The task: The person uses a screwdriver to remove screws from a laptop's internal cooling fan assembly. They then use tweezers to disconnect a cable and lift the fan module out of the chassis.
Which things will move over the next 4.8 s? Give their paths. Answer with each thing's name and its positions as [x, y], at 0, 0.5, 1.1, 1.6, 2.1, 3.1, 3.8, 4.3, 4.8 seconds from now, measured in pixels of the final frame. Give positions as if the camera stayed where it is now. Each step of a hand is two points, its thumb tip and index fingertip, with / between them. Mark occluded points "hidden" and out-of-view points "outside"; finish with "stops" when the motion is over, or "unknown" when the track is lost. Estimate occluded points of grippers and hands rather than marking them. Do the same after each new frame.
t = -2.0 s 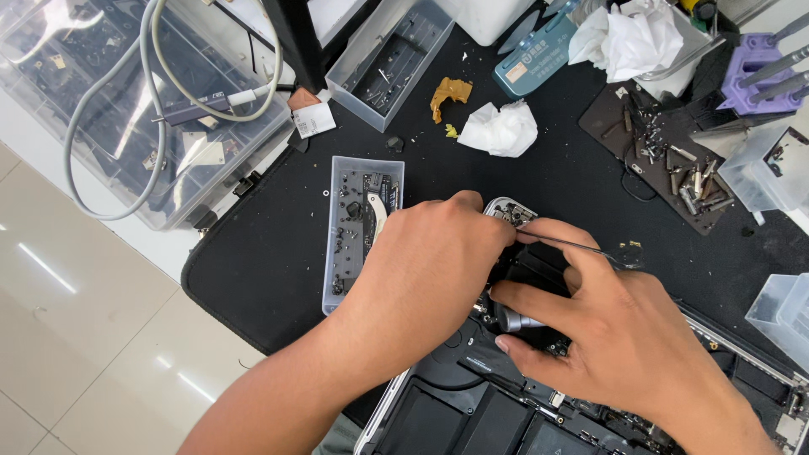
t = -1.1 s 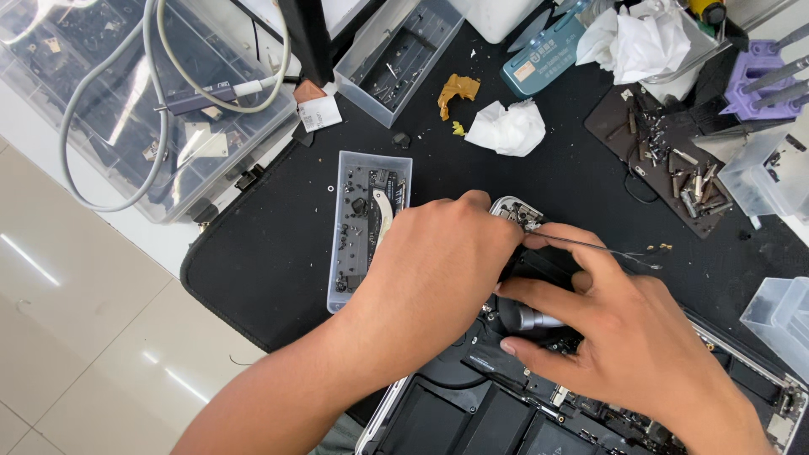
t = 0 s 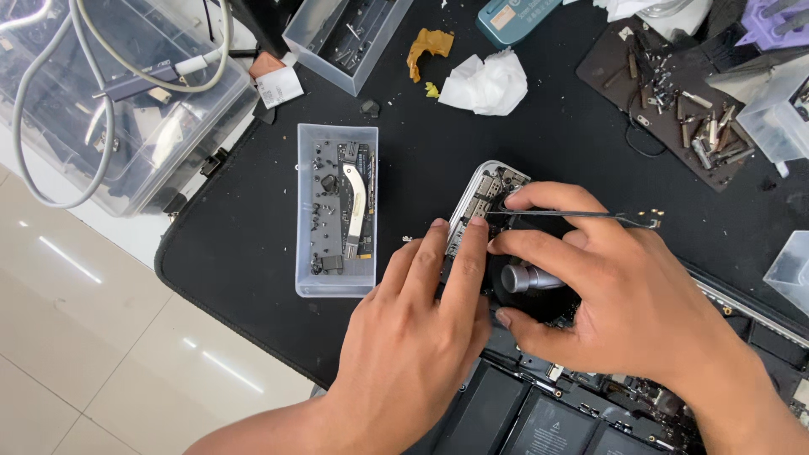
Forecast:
silver precision screwdriver: [531, 278] [532, 276] [530, 277] [526, 277] [523, 279] [593, 248] [619, 239] [622, 236] [641, 224]
thin black antenna cable bundle: [571, 214] [574, 220] [573, 228] [568, 232] [570, 235] [587, 212] [586, 209] [579, 217] [584, 202]
left hand: [477, 291]/[478, 221] [474, 282]/[481, 233] [484, 306]/[476, 246] [477, 307]/[468, 265] [475, 308]/[470, 278] [488, 305]/[499, 256] [478, 314]/[517, 269] [519, 322]/[523, 275] [521, 327]/[528, 281]
right hand: [513, 311]/[500, 254] [517, 307]/[508, 250] [519, 310]/[505, 251] [508, 300]/[501, 251] [498, 308]/[498, 253] [556, 294]/[535, 219] [583, 260]/[552, 210] [577, 268]/[578, 214] [609, 224]/[613, 212]

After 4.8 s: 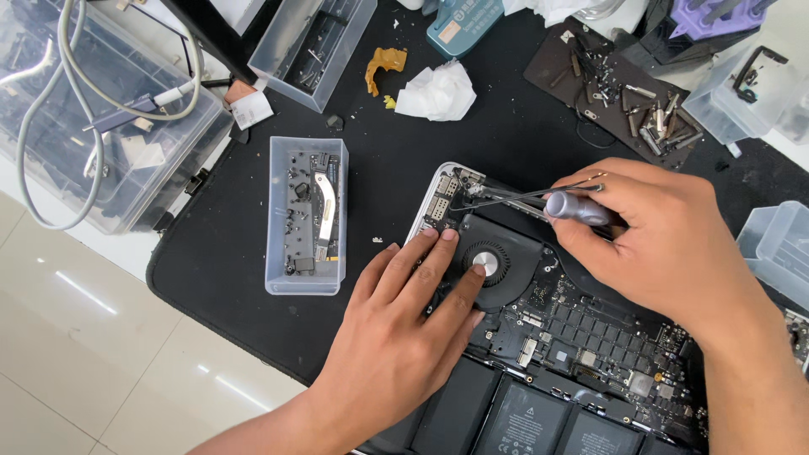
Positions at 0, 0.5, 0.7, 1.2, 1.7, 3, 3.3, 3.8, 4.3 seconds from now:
silver precision screwdriver: [584, 211] [530, 216] [527, 217] [526, 235] [520, 244] outside outside [763, 353] [738, 336]
thin black antenna cable bundle: [531, 195] [531, 192] [534, 193] [535, 214] [534, 219] [523, 216] [523, 216] [535, 185] [544, 205]
left hand: [478, 313]/[481, 270] [476, 321]/[474, 272] [476, 322]/[472, 272] [477, 311]/[469, 286] [475, 293]/[457, 269] [465, 306]/[500, 291] [479, 336]/[497, 300] [488, 348]/[540, 251] [490, 338]/[541, 250]
right hand: [556, 213]/[559, 202] [489, 225]/[500, 208] [491, 228]/[505, 217] [497, 252]/[497, 242] [496, 257]/[504, 251] [764, 382]/[759, 332] [758, 378]/[757, 330] [685, 353]/[675, 312] [670, 337]/[661, 299]

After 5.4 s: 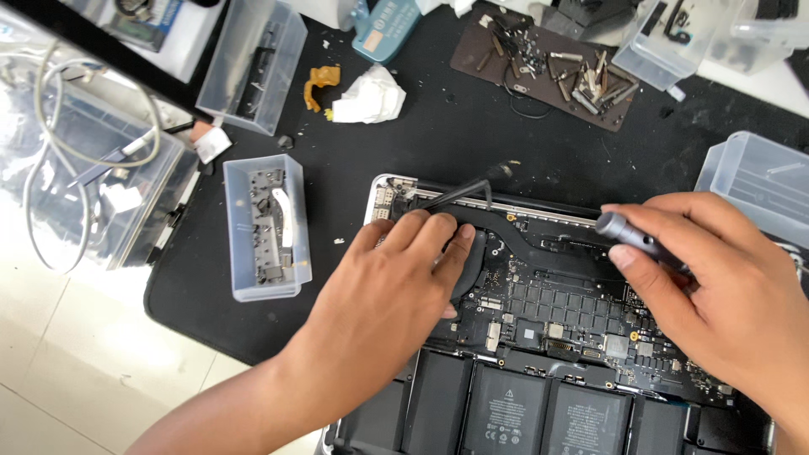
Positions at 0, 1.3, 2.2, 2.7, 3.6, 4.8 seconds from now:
silver precision screwdriver: [642, 243] [579, 171] stops
left hand: [450, 313]/[467, 225] [451, 299]/[448, 251] [324, 268]/[344, 261] [332, 260]/[345, 240] [419, 294]/[385, 220] [478, 293]/[492, 234]
right hand: [623, 251]/[611, 207] [495, 233]/[494, 199] [482, 267]/[497, 258] [482, 273]/[463, 243] [482, 281]/[458, 232] [520, 241]/[495, 216]

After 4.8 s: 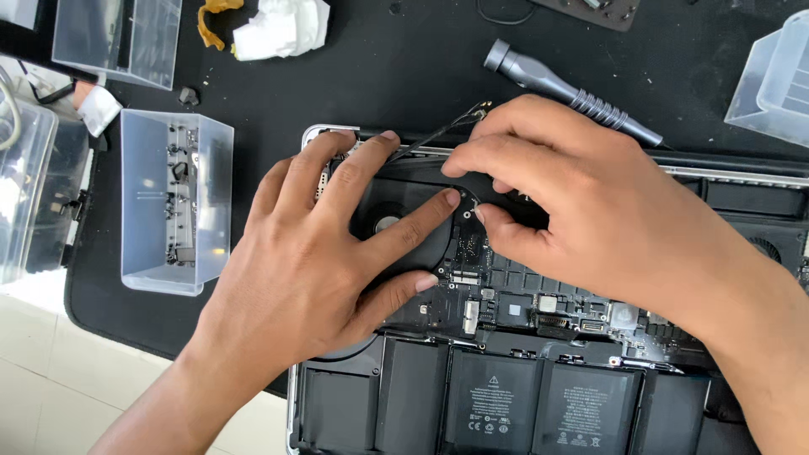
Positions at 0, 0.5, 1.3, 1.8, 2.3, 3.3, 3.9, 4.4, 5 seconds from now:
left hand: [435, 276]/[450, 196] [437, 274]/[451, 203] [339, 283]/[313, 233] [292, 308]/[284, 263] [294, 315]/[302, 279] [345, 310]/[348, 263] [309, 307]/[322, 254] [307, 312]/[321, 258] [324, 318]/[339, 258]
right hand: [488, 202]/[451, 171] [501, 204]/[461, 181] [476, 214]/[453, 185] [391, 267]/[391, 238] [380, 300]/[353, 202] [418, 278]/[359, 137] [388, 274]/[368, 222] [396, 274]/[373, 224] [423, 238]/[370, 215]

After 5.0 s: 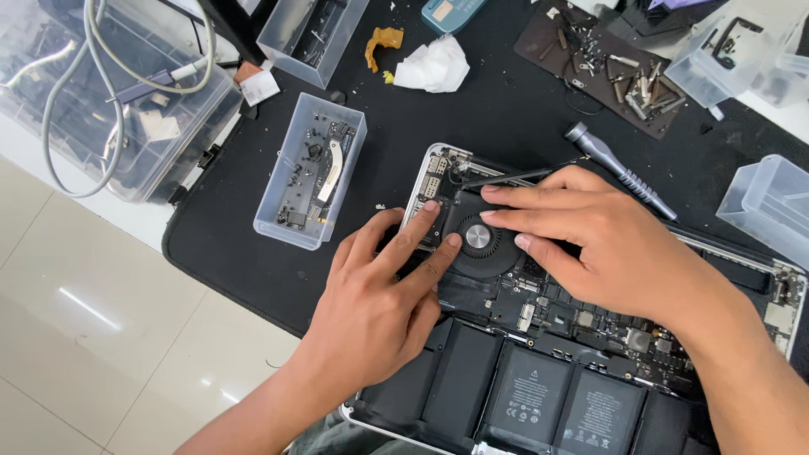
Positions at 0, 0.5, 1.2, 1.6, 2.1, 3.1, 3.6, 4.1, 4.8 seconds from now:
silver precision screwdriver: [619, 169] [619, 169] [619, 169] [619, 169] [607, 144] outside outside outside outside
left hand: [432, 288]/[455, 244] [432, 289]/[460, 243] [514, 252]/[521, 224] [521, 259]/[530, 228] outside [680, 104]/[679, 80] [655, 120]/[647, 102] [650, 132]/[643, 117] [685, 177]/[687, 136]
right hand: [521, 243]/[483, 218] [549, 230]/[499, 202] [575, 216]/[557, 195] outside [664, 195]/[642, 165] outside [805, 122]/outside [792, 125]/outside outside

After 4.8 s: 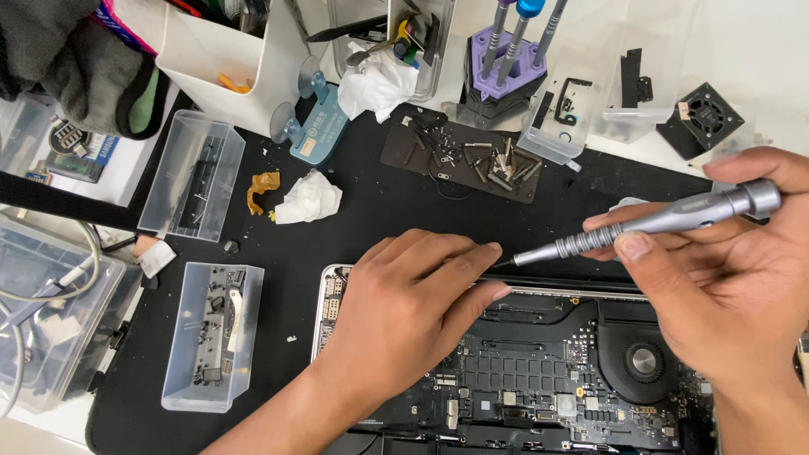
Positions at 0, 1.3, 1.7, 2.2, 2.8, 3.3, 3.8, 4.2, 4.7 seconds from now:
silver precision screwdriver: [651, 222] [708, 273] [696, 309] [678, 338] [642, 376] [640, 346] [555, 315] [398, 319] [456, 313]
left hand: [502, 288]/[496, 250] [529, 330]/[501, 314] [533, 337]/[502, 326] [525, 330]/[490, 321] [516, 344]/[484, 333] [507, 375]/[465, 312] [387, 339]/[385, 269] [347, 247]/[363, 245] [353, 284]/[372, 283]
right hand: [627, 237]/[709, 191] [691, 293]/[794, 216] [660, 329]/[625, 284] [653, 348]/[742, 329] [606, 381]/[653, 389] [593, 335]/[584, 319] [514, 327]/[517, 295] [385, 339]/[370, 288] [423, 322]/[417, 298]

